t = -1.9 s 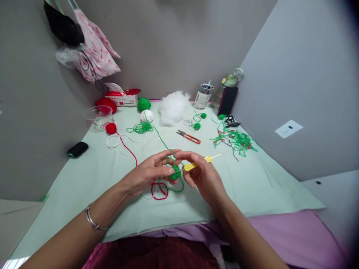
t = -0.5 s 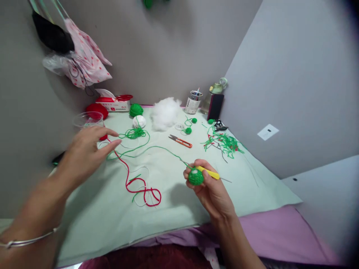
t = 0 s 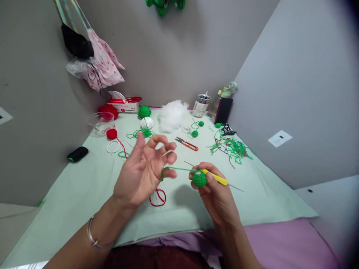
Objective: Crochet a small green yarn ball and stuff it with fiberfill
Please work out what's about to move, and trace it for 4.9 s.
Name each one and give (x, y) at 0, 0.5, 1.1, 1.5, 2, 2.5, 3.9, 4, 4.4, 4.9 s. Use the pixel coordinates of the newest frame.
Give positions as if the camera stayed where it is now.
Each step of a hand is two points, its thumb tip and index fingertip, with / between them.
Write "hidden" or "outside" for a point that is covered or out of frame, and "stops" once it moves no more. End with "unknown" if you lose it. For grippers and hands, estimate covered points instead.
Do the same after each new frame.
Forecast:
small green crocheted ball: (199, 179) (193, 177) (183, 181) (184, 183) (186, 184) (188, 185) (184, 187) (184, 186) (182, 185) (187, 190)
yellow-handled crochet hook: (215, 177) (215, 184) (205, 191) (212, 193) (224, 195) (224, 207) (227, 179) (230, 182) (229, 224) (232, 216)
green working yarn strand: (166, 169) (163, 158) (167, 167) (164, 167) (166, 162) (171, 161) (171, 162) (171, 162) (167, 162) (172, 166)
left hand: (149, 129)/(168, 148) (186, 180)/(182, 157) (185, 181)/(189, 163) (186, 187)/(183, 156) (190, 190)/(181, 150) (191, 186)/(185, 152) (191, 190)/(182, 157) (190, 189)/(182, 157) (192, 187)/(177, 156) (193, 188)/(181, 158)
right hand: (205, 172)/(199, 169) (197, 174)/(196, 170) (184, 177)/(186, 174) (191, 179)/(189, 174) (204, 185)/(196, 179) (196, 186)/(193, 184) (210, 180)/(201, 182) (208, 182)/(198, 183) (196, 195)/(186, 192) (201, 194)/(195, 191)

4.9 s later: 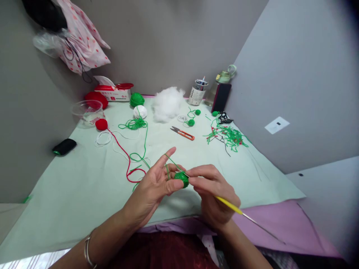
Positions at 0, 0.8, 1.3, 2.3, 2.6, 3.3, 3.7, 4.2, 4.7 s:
yellow-handled crochet hook: (228, 205) (231, 181) (222, 177) (210, 216) (225, 207) (223, 171) (223, 177) (223, 176) hidden
green working yarn strand: (166, 155) (165, 156) (171, 160) (165, 157) (172, 163) (174, 165) (172, 161) stops
left hand: (188, 178)/(175, 147) (183, 182)/(178, 149) (184, 181)/(185, 156) (187, 182)/(178, 154) (182, 176)/(184, 158) (182, 175)/(190, 164) (188, 189)/(186, 159) (184, 185)/(185, 159) (184, 179)/(183, 158)
right hand: (197, 183)/(190, 180) (207, 177)/(199, 176) (203, 174)/(195, 175) (188, 185)/(177, 183) (194, 186)/(187, 181) (210, 172)/(203, 175) (201, 176)/(192, 176) (199, 178)/(188, 180) unknown

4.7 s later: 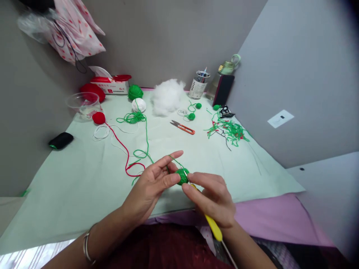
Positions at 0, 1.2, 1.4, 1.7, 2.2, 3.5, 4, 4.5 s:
small green crocheted ball: (182, 176) (175, 178) (173, 180) (183, 179) (182, 177) (174, 173) stops
yellow-handled crochet hook: hidden (228, 173) (223, 166) (220, 170) (225, 172) (207, 227) (222, 181) (220, 182)
green working yarn strand: (171, 157) (170, 159) (172, 162) (175, 160) (173, 157) (161, 161) stops
left hand: (184, 173)/(182, 152) (179, 172)/(183, 154) (177, 169)/(187, 160) (186, 181)/(188, 158) (191, 180)/(187, 154) (180, 172)/(175, 153) (183, 176)/(174, 151) (182, 176)/(174, 155)

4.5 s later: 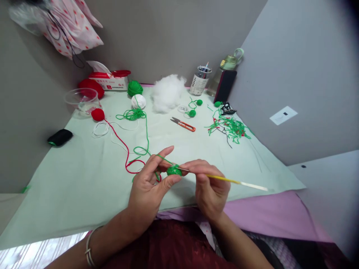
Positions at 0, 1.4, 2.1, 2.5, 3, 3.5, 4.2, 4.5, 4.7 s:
small green crocheted ball: (174, 172) (177, 175) (177, 175) (178, 178) (177, 180) (174, 174) (173, 174) stops
yellow-handled crochet hook: (220, 179) (213, 165) (218, 178) (217, 177) (212, 171) (212, 168) (216, 163) (222, 182) (209, 216)
green working yarn strand: (159, 155) (162, 158) (159, 154) (159, 153) (166, 161) (162, 155) (165, 155) (164, 155) (161, 158)
left hand: (182, 173)/(173, 152) (186, 181)/(177, 151) (183, 180)/(173, 144) (181, 180)/(173, 144) (179, 182)/(182, 152) (180, 178)/(175, 148) (181, 179)/(182, 161) (178, 175)/(179, 166) (176, 174)/(179, 160)
right hand: (197, 173)/(188, 171) (203, 160)/(195, 162) (189, 174)/(185, 172) (192, 173)/(187, 172) (188, 170)/(185, 169) (190, 167)/(183, 167) (199, 166)/(190, 170) (192, 179)/(181, 179) (182, 183)/(172, 181)

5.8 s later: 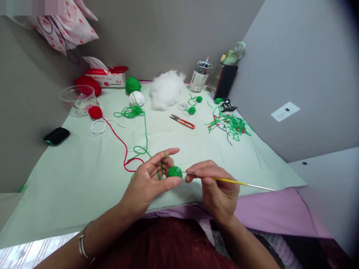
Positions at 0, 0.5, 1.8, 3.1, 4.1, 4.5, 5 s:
small green crocheted ball: (174, 173) (170, 182) (180, 172) (178, 173) (171, 178) (168, 180) (184, 182)
yellow-handled crochet hook: (228, 181) (220, 173) (215, 189) (218, 195) (220, 173) (220, 172) (228, 185)
green working yarn strand: (164, 153) (165, 160) (165, 153) (163, 153) (172, 161) (171, 162) (177, 162)
left hand: (183, 178)/(178, 150) (176, 177)/(180, 161) (187, 177)/(176, 148) (185, 176)/(174, 147) (176, 165)/(185, 161) (175, 163)/(186, 166) (193, 189)/(191, 162)
right hand: (202, 177)/(196, 175) (201, 173)/(194, 173) (192, 177)/(187, 173) (198, 185)/(197, 180) (206, 173)/(200, 171) (206, 172)/(201, 171) (199, 175)/(194, 171)

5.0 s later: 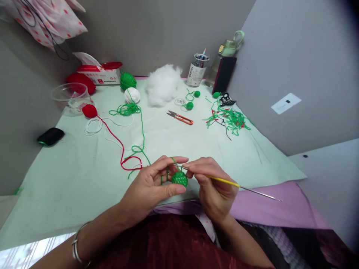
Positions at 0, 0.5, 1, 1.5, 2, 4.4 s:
small green crocheted ball: (179, 180) (174, 178) (172, 173) (173, 174) (170, 172) (179, 174)
yellow-handled crochet hook: (224, 182) (207, 169) (214, 161) (216, 158) (225, 197) hidden
green working yarn strand: (172, 159) (168, 153) (164, 152) (166, 153) (162, 152) (145, 149)
left hand: (188, 187)/(187, 159) (187, 185)/(183, 146) (182, 180)/(180, 148) (183, 180)/(183, 153) (179, 174)/(180, 151) (181, 173)/(186, 155)
right hand: (195, 172)/(189, 168) (188, 176)/(183, 166) (200, 163)/(190, 165) (203, 161)/(193, 166) (191, 186)/(176, 180) unknown

